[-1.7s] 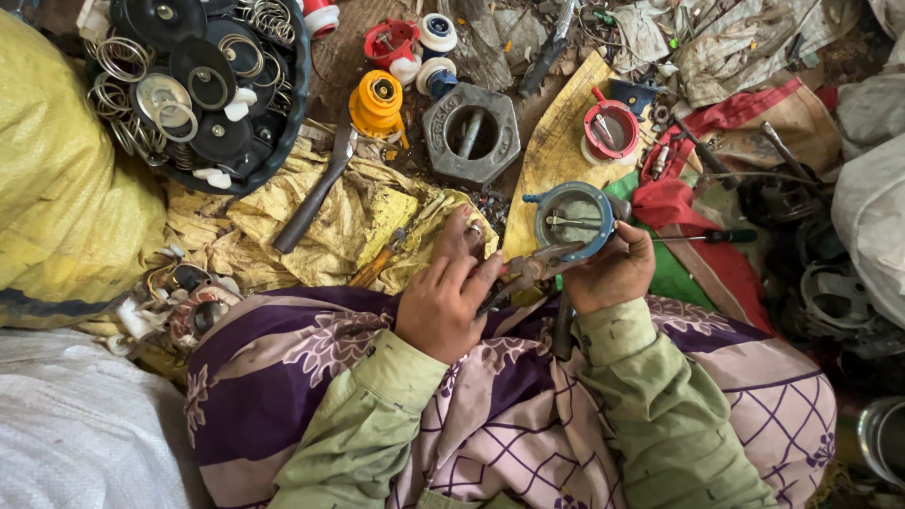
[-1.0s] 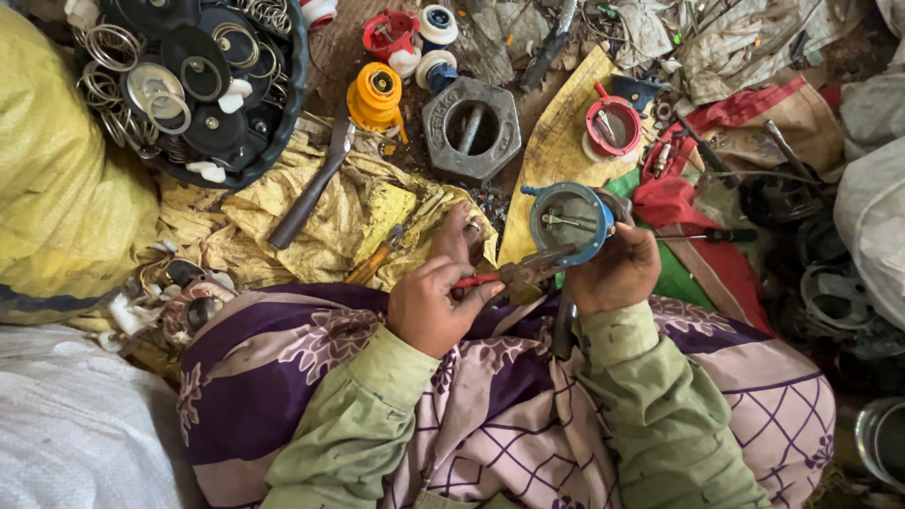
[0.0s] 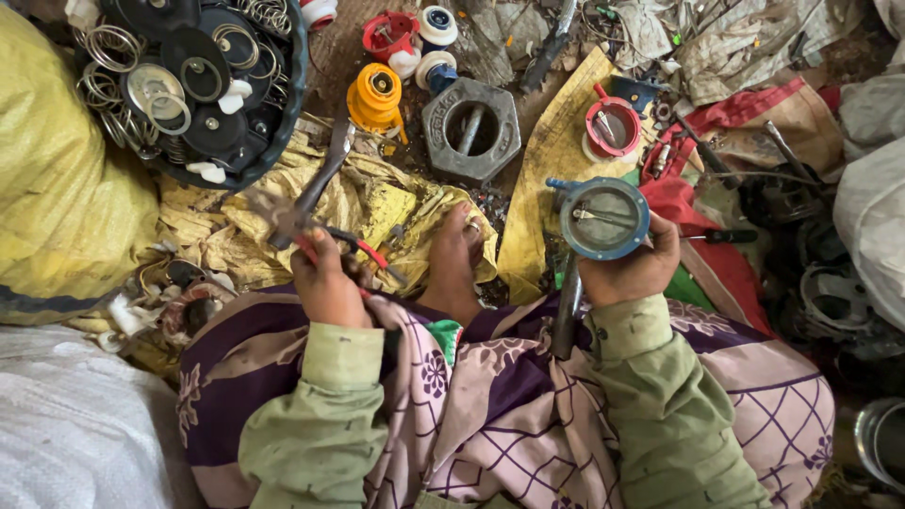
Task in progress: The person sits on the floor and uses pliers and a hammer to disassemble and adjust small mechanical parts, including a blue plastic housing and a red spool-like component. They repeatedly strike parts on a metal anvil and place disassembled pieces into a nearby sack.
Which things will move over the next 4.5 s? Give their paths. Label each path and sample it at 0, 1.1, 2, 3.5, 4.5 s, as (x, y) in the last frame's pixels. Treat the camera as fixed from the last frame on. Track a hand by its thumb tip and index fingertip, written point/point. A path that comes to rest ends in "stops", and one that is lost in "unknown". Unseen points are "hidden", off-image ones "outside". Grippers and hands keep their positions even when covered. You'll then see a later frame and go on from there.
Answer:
blue round housing: (604, 218) (590, 236) (573, 231) (532, 221) (421, 206)
red-handled pliers: (320, 238) (512, 315) (515, 302) (487, 275) (470, 352)
left hand: (317, 230)/(327, 242) (506, 365)/(505, 313) (485, 330)/(489, 300) (498, 301)/(462, 221) (534, 404)/(494, 354)
right hand: (655, 215)/(623, 189) (679, 206)/(630, 217) (664, 195)/(608, 193) (565, 211)/(564, 178) (456, 398)/(462, 328)

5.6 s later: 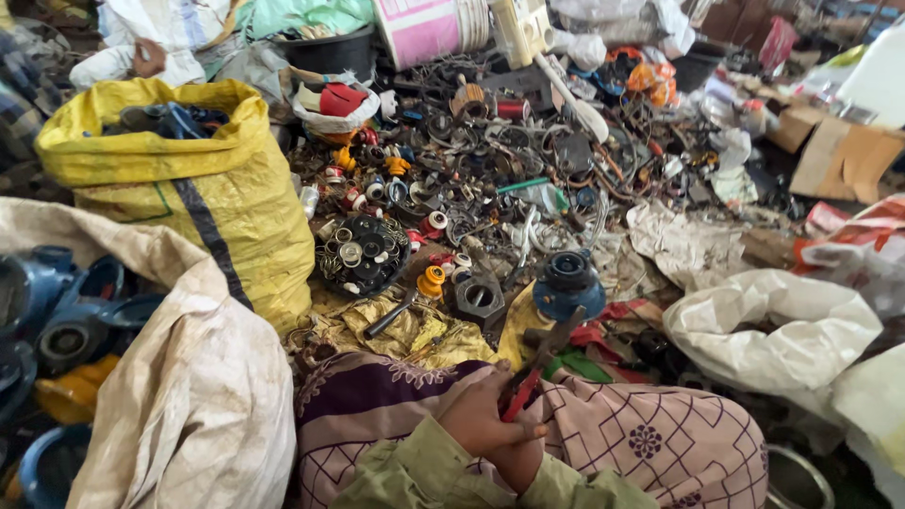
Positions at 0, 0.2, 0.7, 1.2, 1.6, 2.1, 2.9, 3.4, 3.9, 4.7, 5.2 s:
blue round housing: (568, 288) (557, 302) (462, 321) (458, 321) (452, 313) (471, 333) (467, 332) (459, 327) (464, 326) (473, 325) (473, 320)
red-handled pliers: (534, 370) (521, 379) (430, 357) (437, 351) (430, 343) (443, 352) (443, 349) (433, 350) (440, 343) (455, 347) (457, 344)
left hand: (541, 433)/(519, 385) (524, 421)/(513, 381) (423, 378)/(403, 370) (434, 367)/(416, 363) (431, 371)/(412, 369) (438, 372)/(421, 374) (454, 371)/(436, 376) (446, 371)/(428, 379) (448, 363)/(429, 372) (470, 356)/(450, 367) (470, 353)/(452, 368)
right hand: (462, 443)/(476, 399) (456, 452)/(466, 404) (459, 458)/(459, 435) (463, 434)/(461, 429) (471, 418)/(465, 417) (468, 415)/(466, 417) (467, 416)/(465, 417) (465, 417)/(464, 417) (465, 417)/(465, 414) (521, 360)/(513, 369) (549, 335)/(515, 344)

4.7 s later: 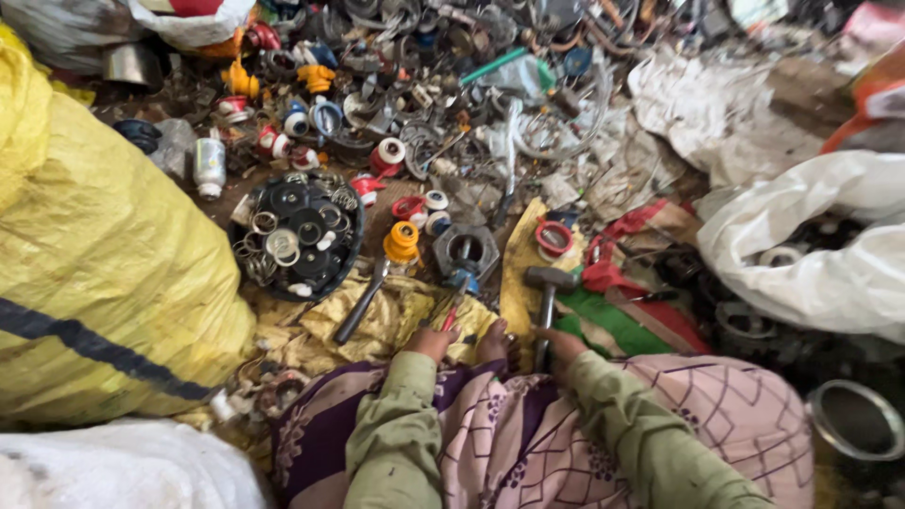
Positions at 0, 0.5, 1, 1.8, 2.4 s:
metal hammer: (546, 311) (543, 299) (521, 311) (520, 313) (550, 305)
right hand: (529, 320)/(521, 332) (562, 297)/(521, 310) (559, 303)/(516, 311) (534, 296)/(517, 321) (530, 303)/(537, 305)

